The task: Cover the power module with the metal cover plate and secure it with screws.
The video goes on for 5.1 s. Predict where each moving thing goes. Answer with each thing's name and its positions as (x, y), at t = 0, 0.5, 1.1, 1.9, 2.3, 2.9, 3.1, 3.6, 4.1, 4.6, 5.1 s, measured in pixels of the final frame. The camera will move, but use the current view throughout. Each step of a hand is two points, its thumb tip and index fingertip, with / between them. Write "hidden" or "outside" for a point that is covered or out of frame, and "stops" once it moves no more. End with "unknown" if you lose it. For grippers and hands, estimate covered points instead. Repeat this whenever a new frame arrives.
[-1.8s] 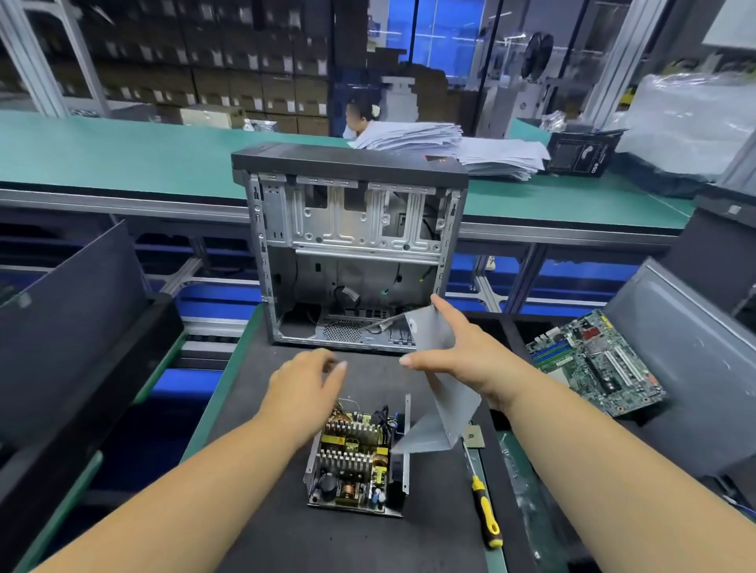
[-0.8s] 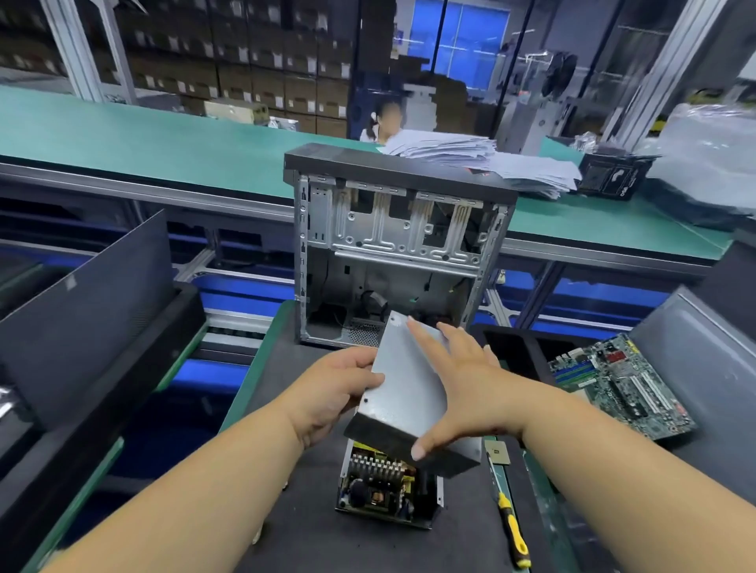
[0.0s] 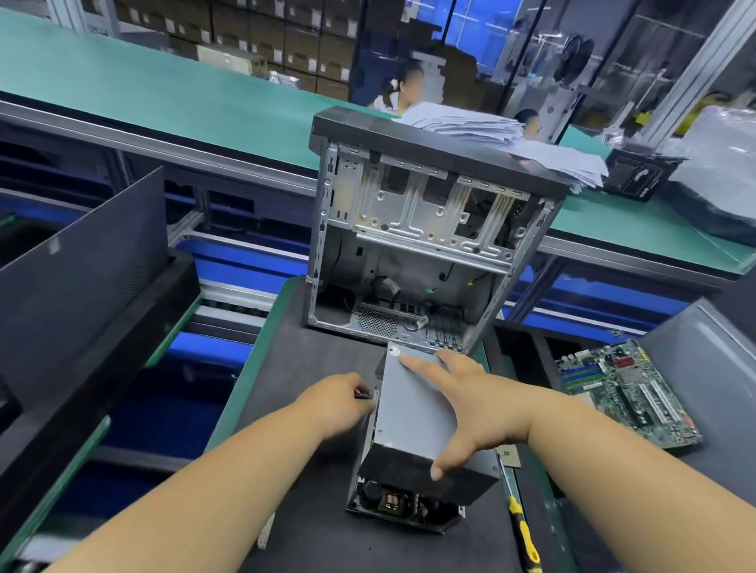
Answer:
gray metal cover plate: (425, 419) (414, 435) (411, 447) (406, 453) (413, 452) (424, 433) (426, 424) (425, 436) stops
power supply module with cables: (399, 502) (399, 511) (398, 514) (405, 506) (407, 507) (417, 456) (421, 444) stops
left hand: (373, 401)/(367, 395) (376, 407)/(371, 396) (375, 405)/(371, 400) (369, 398)/(368, 403) (388, 417)/(369, 420) (392, 411)/(383, 388) (386, 415)/(387, 393) (388, 390)/(381, 385) (383, 396)/(391, 378) (383, 393)/(391, 380) (379, 391)/(393, 381)
right hand: (437, 481)/(403, 354) (430, 498)/(397, 370) (421, 509)/(394, 381) (415, 514)/(388, 386) (406, 443)/(424, 372) (468, 383)/(462, 394) (466, 408)/(474, 393) (464, 399)/(466, 395) (462, 404)/(465, 396) (465, 410)/(458, 397) (465, 408)/(455, 391)

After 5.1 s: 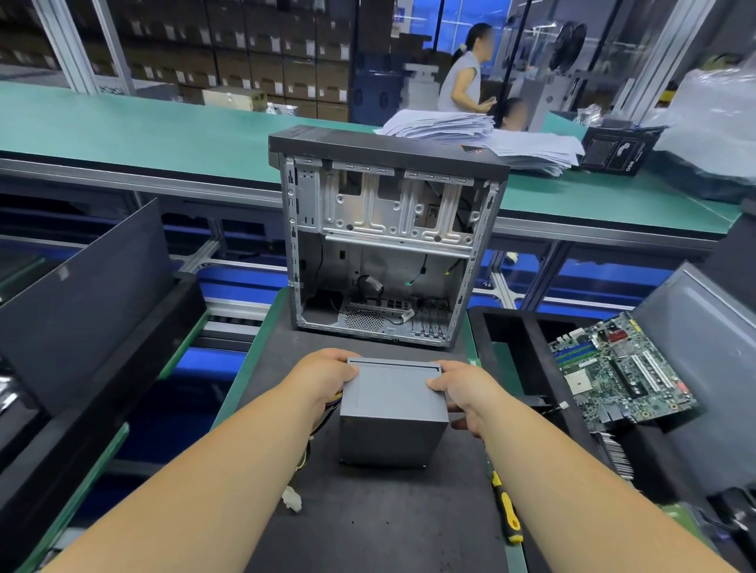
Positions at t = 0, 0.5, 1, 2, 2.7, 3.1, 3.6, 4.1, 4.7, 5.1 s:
gray metal cover plate: (393, 411) (393, 408) (393, 406) (379, 416) (408, 377) (421, 399) (433, 413) (398, 414) stops
power supply module with cables: (392, 422) (392, 419) (391, 418) (384, 430) (409, 369) (421, 392) (433, 418) (398, 422) stops
left hand: (349, 375)/(363, 365) (353, 365)/(362, 361) (338, 390)/(338, 394) (354, 401)/(333, 403) (390, 393)/(361, 359) (414, 406)/(383, 356) (418, 431)/(423, 356) (376, 371)/(378, 358) (366, 384)/(373, 368) (365, 377)/(372, 370)
right hand: (431, 384)/(421, 369) (432, 379)/(426, 371) (431, 370)/(431, 366) (367, 431)/(375, 366) (438, 377)/(437, 350) (455, 368)/(457, 348) (450, 362)/(455, 357) (425, 377)/(435, 367) (426, 393)/(429, 385) (427, 389)/(434, 380)

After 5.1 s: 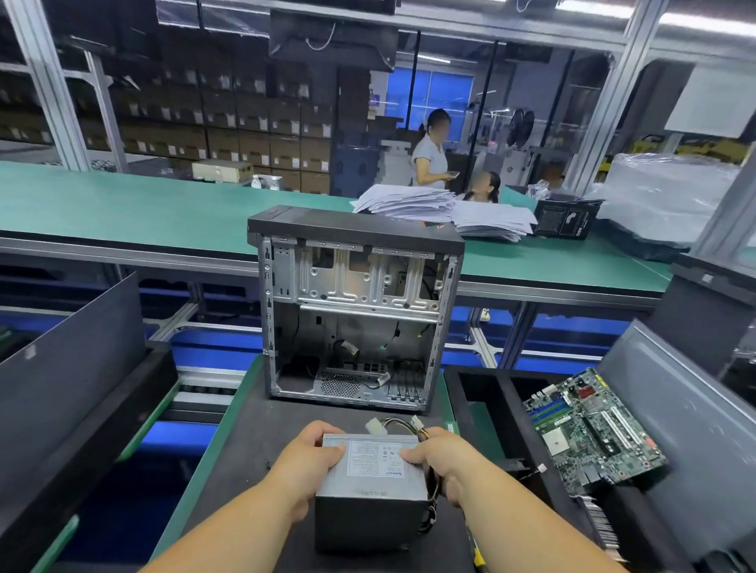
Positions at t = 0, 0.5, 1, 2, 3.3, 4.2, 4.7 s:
gray metal cover plate: (371, 490) (376, 490) (388, 496) (401, 482) (403, 487) (403, 482) (371, 490)
power supply module with cables: (371, 500) (376, 499) (384, 507) (388, 506) (392, 508) (389, 499) (370, 500)
left hand: (337, 450)/(344, 442) (336, 441)/(344, 437) (396, 472)/(374, 428) (423, 514)/(395, 442) (426, 513)/(400, 427) (424, 507)/(399, 418) (334, 446)/(316, 449)
right hand: (401, 459)/(408, 449) (404, 462)/(404, 449) (404, 460)/(406, 446) (419, 440)/(410, 442) (413, 445)/(402, 446) (416, 452)/(417, 449) (408, 453)/(419, 465)

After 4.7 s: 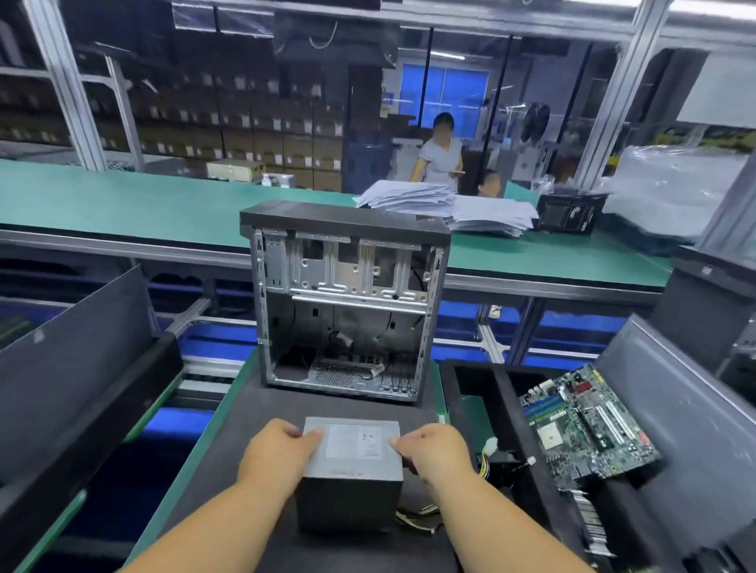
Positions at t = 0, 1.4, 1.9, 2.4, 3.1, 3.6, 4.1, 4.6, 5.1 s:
gray metal cover plate: (351, 473) (353, 474) (354, 469) (367, 479) (369, 466) (361, 474) (354, 478) stops
power supply module with cables: (350, 482) (348, 483) (348, 479) (353, 490) (364, 490) (353, 515) (346, 523) stops
yellow and black screwdriver: (457, 564) (457, 564) (457, 564) (457, 564) (457, 564) (457, 564) (457, 564) outside (466, 459)
left hand: (317, 429)/(300, 433) (317, 424)/(305, 439) (317, 409)/(320, 418) (373, 493)/(372, 415) (358, 432)/(349, 449) (337, 441)/(332, 465) (324, 447)/(299, 455) (338, 449)/(332, 420) (305, 433)/(306, 412)
right hand: (389, 439)/(400, 450) (384, 439)/(386, 441) (396, 418)/(389, 421) (407, 419)/(405, 435) (412, 438)/(435, 407) (393, 443)/(399, 414) (411, 458)/(421, 435) (446, 548)/(471, 525) (451, 440)/(433, 432)

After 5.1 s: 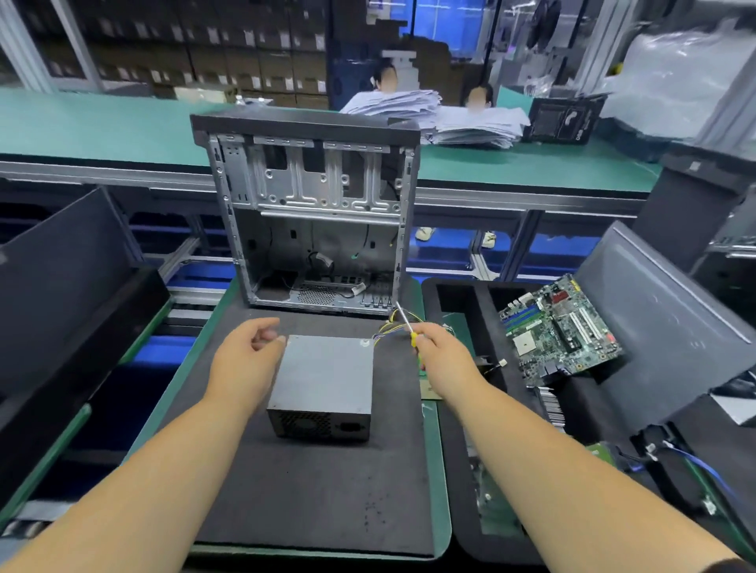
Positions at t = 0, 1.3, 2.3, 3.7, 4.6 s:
yellow and black screwdriver: (415, 338) (215, 271) (193, 247) (214, 249) (211, 249)
small dark screw: hidden hidden (261, 312) (295, 335) (297, 335)
left hand: (277, 337)/(277, 320) (251, 356)/(252, 357) (258, 314)/(262, 313) (298, 343)/(296, 332) (298, 333)/(295, 334)
right hand: (420, 339)/(402, 333) (295, 315)/(297, 306) (293, 280)/(300, 277) (299, 281)/(308, 264) (298, 290)/(299, 279)

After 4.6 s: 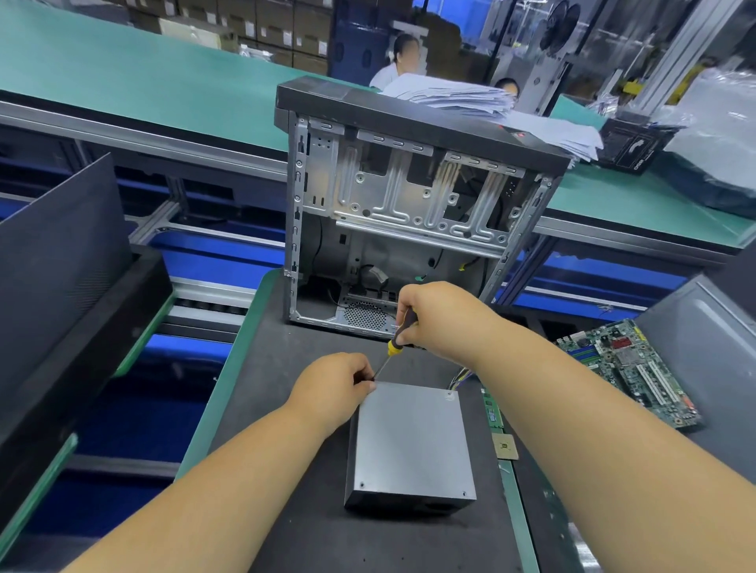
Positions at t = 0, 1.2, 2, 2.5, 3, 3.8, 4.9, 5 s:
left hand: (373, 379)/(369, 381) (374, 386)/(371, 380) (374, 388)/(370, 384) (374, 386)/(369, 385) (373, 386)/(370, 383) (373, 386)/(368, 382) (312, 368)/(327, 357) (292, 366)/(310, 361)
right hand: (396, 339)/(400, 325) (388, 307)/(401, 309) (390, 314)/(378, 290) (390, 313)/(383, 315) (381, 314)/(386, 295) (379, 311)/(396, 319) (379, 314)/(394, 322) (385, 312)/(391, 321)

